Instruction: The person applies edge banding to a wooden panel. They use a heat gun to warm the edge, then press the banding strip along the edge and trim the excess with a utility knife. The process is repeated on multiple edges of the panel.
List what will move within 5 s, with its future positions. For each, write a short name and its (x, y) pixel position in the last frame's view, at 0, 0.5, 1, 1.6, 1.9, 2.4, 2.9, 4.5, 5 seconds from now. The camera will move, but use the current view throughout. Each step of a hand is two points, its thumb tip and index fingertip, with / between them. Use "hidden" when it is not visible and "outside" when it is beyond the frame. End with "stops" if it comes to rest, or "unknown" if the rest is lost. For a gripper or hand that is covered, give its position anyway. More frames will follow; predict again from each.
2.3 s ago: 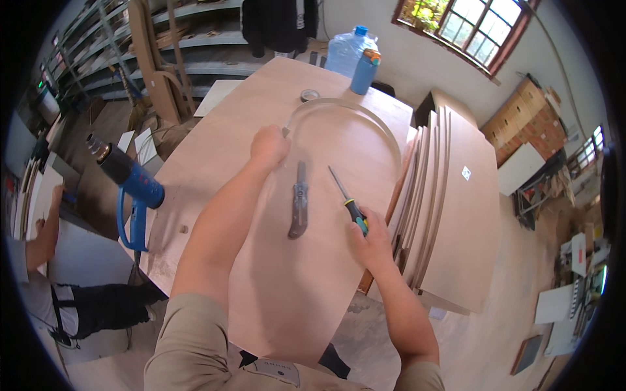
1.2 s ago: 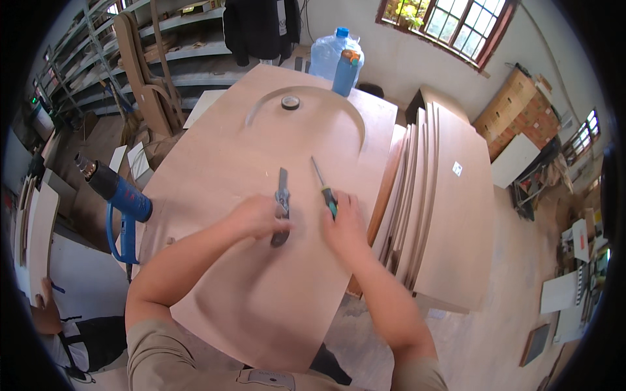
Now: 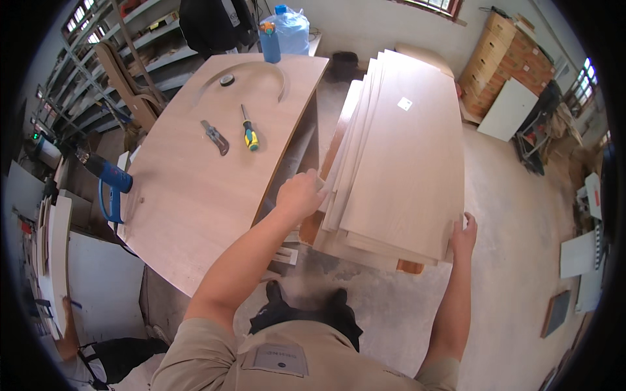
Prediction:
wooden panel with notched corners and label: (406, 142) (407, 147) (412, 177) (412, 153) (412, 153) (412, 153) (412, 153) (372, 200) (274, 213)
yellow and green screwdriver: (247, 127) (247, 127) (247, 127) (247, 127) (231, 113) (223, 123) (407, 160) (495, 243) (393, 187)
metal utility knife: (215, 137) (215, 137) (215, 137) (215, 137) (210, 132) (215, 130) (401, 157) (488, 250) (388, 200)
short edge banding strip: hidden hidden hidden (255, 314) (204, 322) (201, 315) (243, 319) (323, 306) hidden
left hand: (330, 191)/(312, 184) (361, 216)/(343, 225) (369, 301)/(355, 299) (263, 312)/(256, 312) (215, 315)/(209, 317) (212, 312)/(207, 312) (262, 321)/(256, 317) (339, 307)/(340, 303) (276, 313)/(281, 311)
right hand: (456, 224)/(465, 214) (447, 227)/(458, 216) (467, 264)/(476, 258) (297, 151)/(309, 131) (233, 140)/(245, 117) (236, 144)/(243, 134) (394, 184)/(404, 177) (477, 263)/(481, 260) (394, 215)/(401, 212)

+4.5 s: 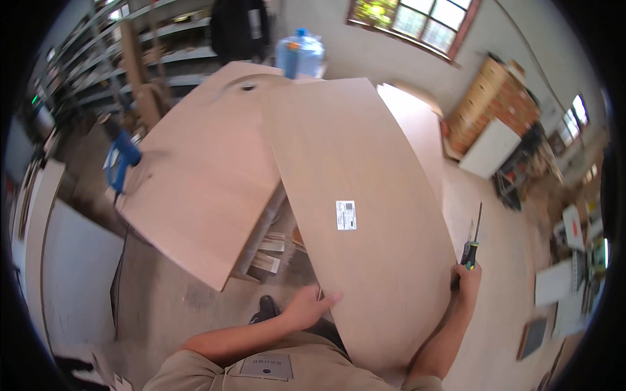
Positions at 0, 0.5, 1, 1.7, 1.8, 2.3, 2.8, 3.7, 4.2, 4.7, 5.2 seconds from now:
wooden panel with notched corners and label: (367, 205) (275, 209) (258, 195) (244, 189) (242, 183) (236, 163) (215, 149) stops
yellow and green screwdriver: (471, 246) (387, 193) (372, 182) (360, 167) (359, 164) (347, 147) (266, 168) (221, 184) stops
metal utility knife: (466, 252) (380, 204) (364, 193) (352, 180) (351, 176) (338, 157) (256, 161) (204, 171) stops
short edge banding strip: (320, 294) hidden hidden (208, 241) (209, 235) (200, 195) (168, 204) (176, 221) (232, 217) (238, 229) (236, 235)
left hand: (336, 294)/(335, 293) (274, 299)/(276, 300) (259, 297)/(259, 309) (216, 243)/(192, 225) (217, 239)/(194, 221) (208, 202)/(193, 191) (172, 198)/(173, 196) (168, 209)/(176, 210) (96, 169)/(103, 168) (129, 159)/(136, 166) (120, 170)/(131, 179)
right hand: (456, 266)/(459, 264) (385, 219)/(391, 217) (370, 208)/(376, 205) (357, 193)/(363, 191) (356, 190)/(362, 188) (343, 169)/(347, 169) (280, 186)/(288, 177) (210, 259)/(211, 231) (220, 220)/(226, 225) (224, 232)/(226, 240) (221, 240)/(221, 244)

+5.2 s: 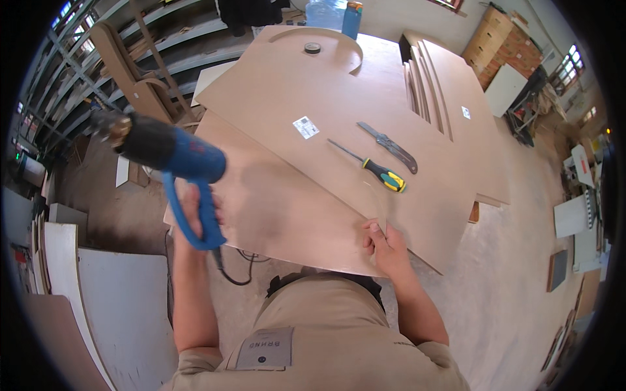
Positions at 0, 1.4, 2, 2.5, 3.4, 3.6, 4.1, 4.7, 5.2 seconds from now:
blue heat gun: (188, 158) (263, 173) stops
short edge banding strip: (384, 213) (377, 222) (327, 109) (283, 119) (295, 123) (295, 125) (291, 122) stops
left hand: (191, 182)/(208, 188) (190, 128)/(190, 98) (258, 235)/(255, 229) stops
right hand: (372, 224)/(363, 228) (370, 232)/(363, 233) (345, 142)/(336, 104) (309, 154)/(298, 124) (318, 155)/(313, 132) (321, 158)/(316, 133) (316, 156)/(311, 131) (311, 151)/(306, 127) (312, 151)/(308, 128)

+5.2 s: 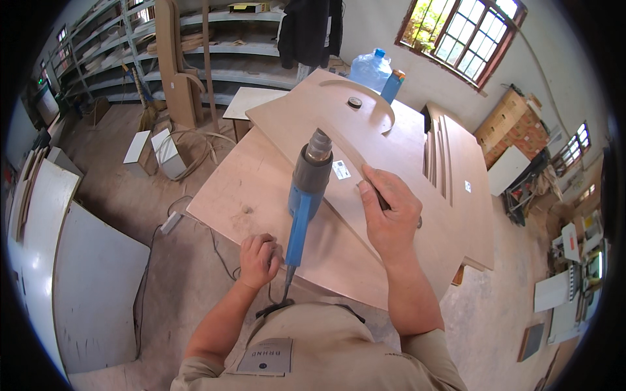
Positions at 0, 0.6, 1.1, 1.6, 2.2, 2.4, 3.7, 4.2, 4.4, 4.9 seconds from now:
short edge banding strip: (355, 156) (355, 158) (354, 158) (355, 157) (353, 155) (349, 150) (342, 141) (400, 209) (410, 250) (451, 301)
left hand: (276, 253)/(275, 245) (276, 253)/(275, 247) (277, 252)/(275, 246) (276, 254)/(274, 247) (276, 254)/(275, 247) (276, 254)/(275, 246) (278, 253)/(276, 247) (244, 273)/(238, 263) (339, 325)/(343, 308) (423, 328)/(435, 320)
right hand: (364, 185)/(367, 167) (367, 187)/(368, 169) (366, 187)/(367, 169) (365, 186)/(367, 168) (365, 184)/(367, 167) (359, 178)/(363, 161) (352, 167)/(354, 149) (405, 224)/(388, 212) (412, 265)/(396, 253) (454, 311)/(440, 298)

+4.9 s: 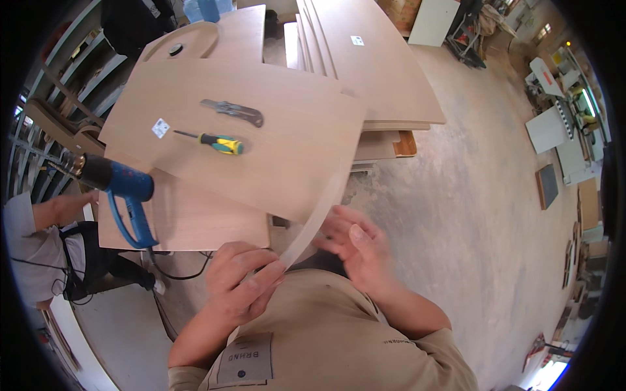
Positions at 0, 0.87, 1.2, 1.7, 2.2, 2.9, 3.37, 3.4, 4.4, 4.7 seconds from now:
wooden panel with notched corners and label: (210, 125) (218, 126) (210, 126) (208, 128) (207, 125) (220, 136) stops
short edge banding strip: (318, 217) (357, 199) (295, 181) (248, 157) (223, 159) (345, 202) (352, 163) (352, 161) (356, 149) (355, 149)
left hand: (282, 273)/(283, 264) (338, 259)/(336, 250) (263, 225)/(263, 220) (227, 197)/(230, 194) (200, 191)/(204, 189) (288, 248)/(289, 237) (325, 204)/(323, 196) (329, 200)/(325, 194) (378, 187)/(372, 181) (379, 187)/(372, 183)
right hand: (349, 226)/(331, 206) (342, 153)/(335, 160) (347, 153)/(340, 158) (339, 174)/(332, 177) (315, 194)/(309, 200) (368, 157)/(349, 136) (384, 139)/(372, 132) (384, 136)/(373, 129) (340, 121)/(335, 118) (339, 122)/(335, 116)

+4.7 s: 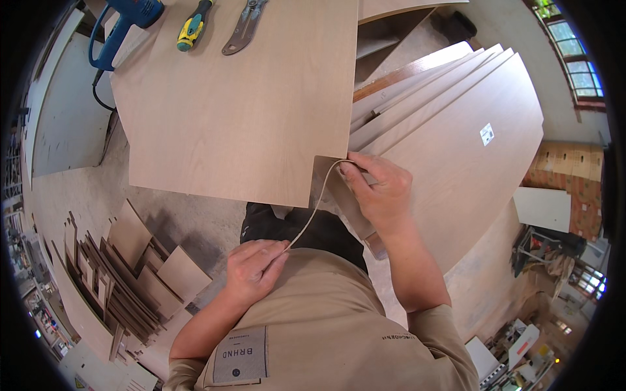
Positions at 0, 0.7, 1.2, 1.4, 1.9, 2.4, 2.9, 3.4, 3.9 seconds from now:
short edge banding strip: (317, 205) (313, 203) (324, 203) (330, 197) (326, 197) (316, 202) stops
left hand: (285, 254)/(285, 245) (279, 252)/(280, 243) (289, 246)/(289, 237) (295, 239)/(292, 230) (292, 240)/(291, 231) (285, 245)/(284, 237) (295, 249)/(292, 239) (298, 249)/(296, 237) (302, 248)/(298, 237)
right hand: (345, 165)/(350, 156) (340, 163)/(349, 154) (353, 162)/(358, 156) (353, 164)/(360, 150) (374, 168)/(384, 145) (331, 204)/(331, 177) (329, 198)/(326, 170) stops

